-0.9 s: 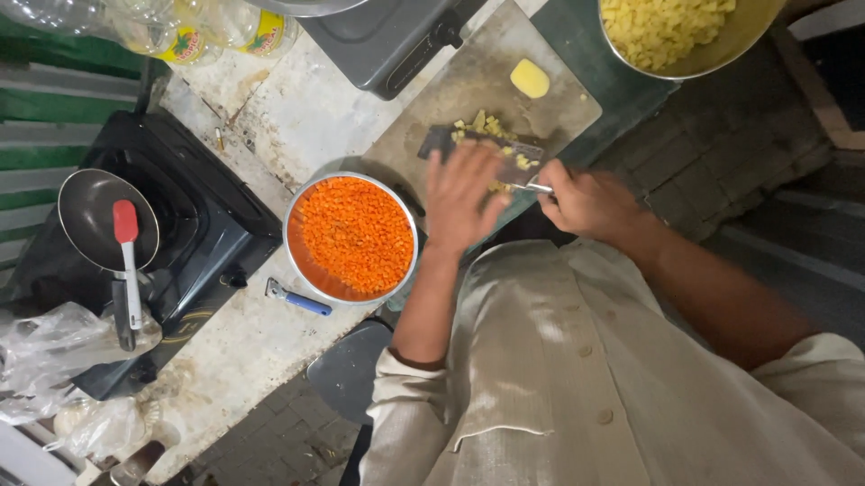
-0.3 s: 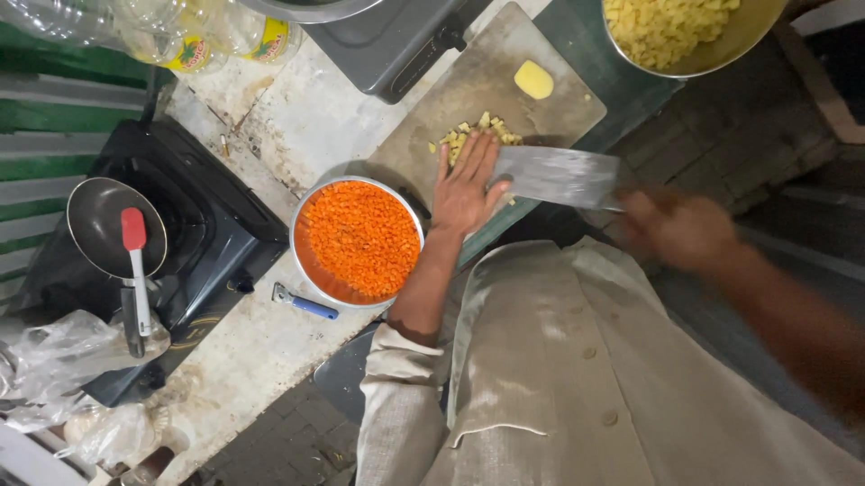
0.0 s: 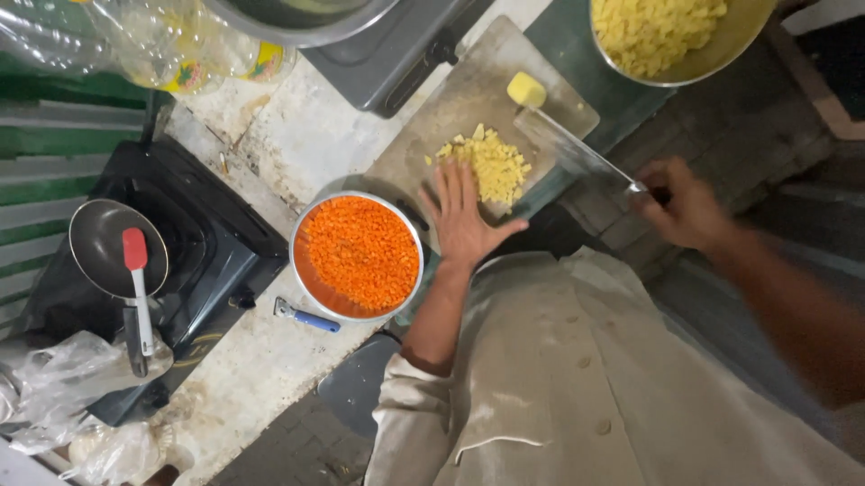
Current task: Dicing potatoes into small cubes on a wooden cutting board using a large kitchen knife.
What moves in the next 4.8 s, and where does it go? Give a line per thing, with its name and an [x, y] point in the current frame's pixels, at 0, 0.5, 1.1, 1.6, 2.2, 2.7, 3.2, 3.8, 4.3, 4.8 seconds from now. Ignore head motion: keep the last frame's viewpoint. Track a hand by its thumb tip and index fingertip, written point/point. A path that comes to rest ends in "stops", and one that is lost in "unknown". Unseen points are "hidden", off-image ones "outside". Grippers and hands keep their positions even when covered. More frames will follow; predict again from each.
large steel cleaver: [578, 151] [551, 161] [517, 154] [500, 159] [521, 160] [659, 44] [773, 113] [636, 117] [652, 155] [628, 158]
large heap of diced potato: [489, 165] [489, 165] [493, 147] [481, 142] [509, 149] [679, 29] outside hidden hidden hidden
left hand: [527, 224]/[462, 162] [530, 204]/[448, 150] [514, 162]/[477, 124] [498, 152]/[473, 132] [527, 152]/[498, 130] [704, 33]/outside outside [483, 160]/[452, 149] [506, 187]/[452, 157] [483, 134]/[452, 102]
right hand: [638, 201]/[644, 177] [592, 194]/[582, 185] [538, 199]/[528, 185] [510, 207]/[503, 213] [534, 219]/[530, 223] [648, 152]/[638, 159] [840, 151]/[816, 151] [698, 134]/[696, 142] [698, 183]/[698, 197] [663, 188]/[664, 204]

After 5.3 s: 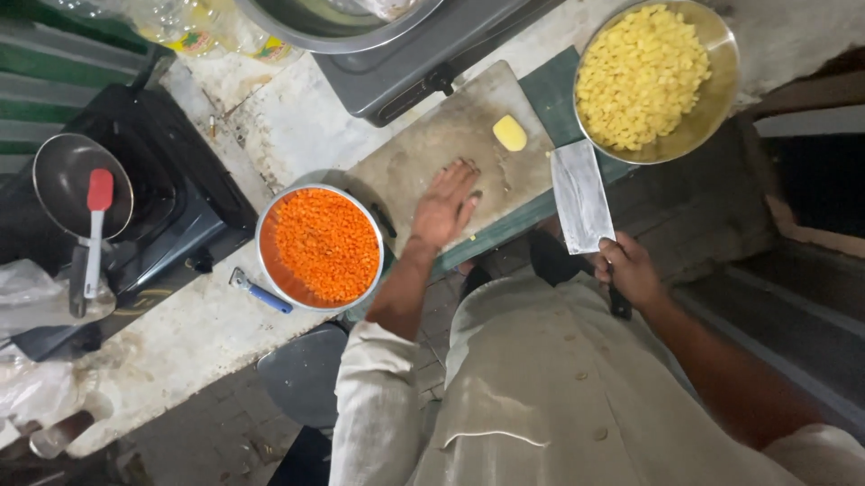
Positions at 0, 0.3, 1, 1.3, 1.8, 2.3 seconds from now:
large steel cleaver: [585, 209] [537, 211] [534, 197] [531, 195] [536, 206] [500, 205]
small clump of diced potato bits: [459, 176] [464, 194] [455, 197] [455, 197] [455, 197] hidden
left hand: [478, 199]/[479, 173] [458, 218]/[449, 189] [474, 235]/[466, 244] [471, 243]/[467, 246] [442, 223]/[429, 207] [466, 176]/[436, 166]
right hand: [602, 240]/[597, 249] [564, 242]/[561, 250] [567, 222]/[569, 229] [569, 216]/[573, 223] [573, 228]/[578, 236] [521, 231]/[521, 236]

